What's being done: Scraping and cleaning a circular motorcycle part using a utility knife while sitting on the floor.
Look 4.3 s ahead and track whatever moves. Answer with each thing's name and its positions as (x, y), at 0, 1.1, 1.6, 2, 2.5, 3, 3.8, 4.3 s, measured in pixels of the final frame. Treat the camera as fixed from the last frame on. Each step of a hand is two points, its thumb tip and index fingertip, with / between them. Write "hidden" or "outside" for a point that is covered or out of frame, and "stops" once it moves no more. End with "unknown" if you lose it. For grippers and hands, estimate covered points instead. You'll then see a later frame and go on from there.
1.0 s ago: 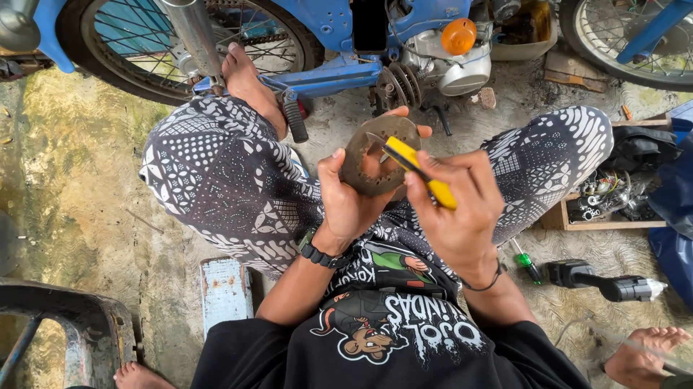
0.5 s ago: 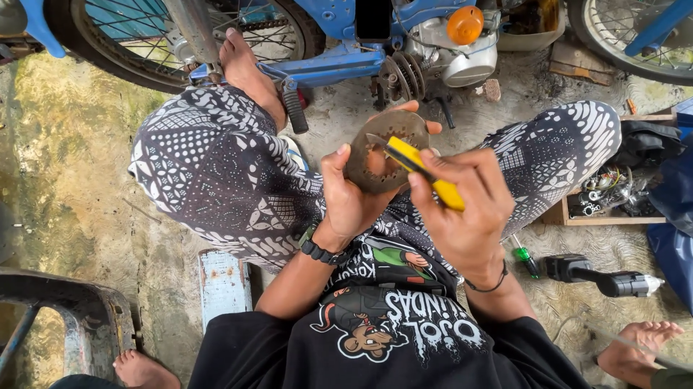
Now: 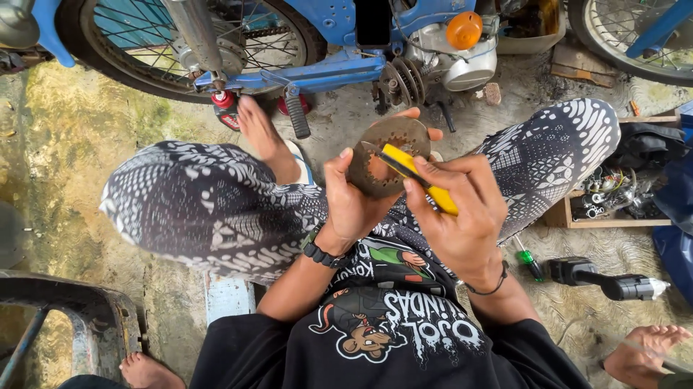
round metal clutch plate: (388, 157) (379, 151) (362, 167) (355, 171) (368, 175) (381, 174) (376, 167) (394, 156)
yellow and black utility knife: (417, 177) (412, 170) (392, 183) (383, 189) (387, 192) (403, 189) (398, 182) (429, 166)
left hand: (353, 148)/(415, 115) (339, 145)/(402, 114) (323, 163)/(378, 131) (313, 170)/(371, 133) (326, 171)/(386, 137) (342, 166)/(401, 135) (335, 159)/(393, 127) (357, 143)/(412, 118)
right hand: (413, 177)/(425, 164) (405, 176)/(416, 162) (389, 185)/(394, 171) (381, 194)/(387, 178) (382, 197)/(390, 178) (398, 194)/(407, 177) (395, 186)/(408, 167) (425, 167)/(435, 156)

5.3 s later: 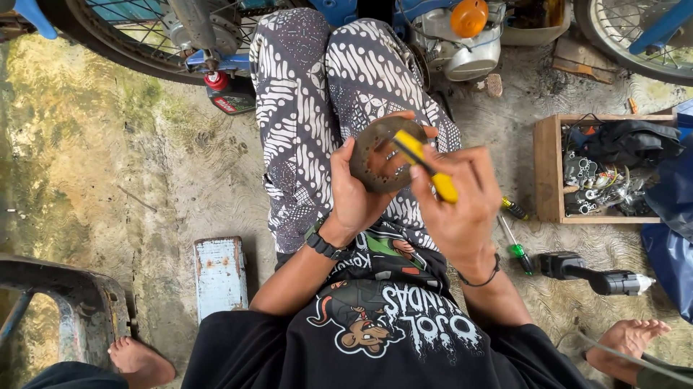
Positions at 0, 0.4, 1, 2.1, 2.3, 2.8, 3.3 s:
right hand: (417, 166)/(428, 152) (417, 170)/(426, 157) (418, 175)/(428, 159) (422, 173)/(430, 156) (417, 175)/(425, 158) (420, 175)/(430, 158) (409, 179)/(423, 167)

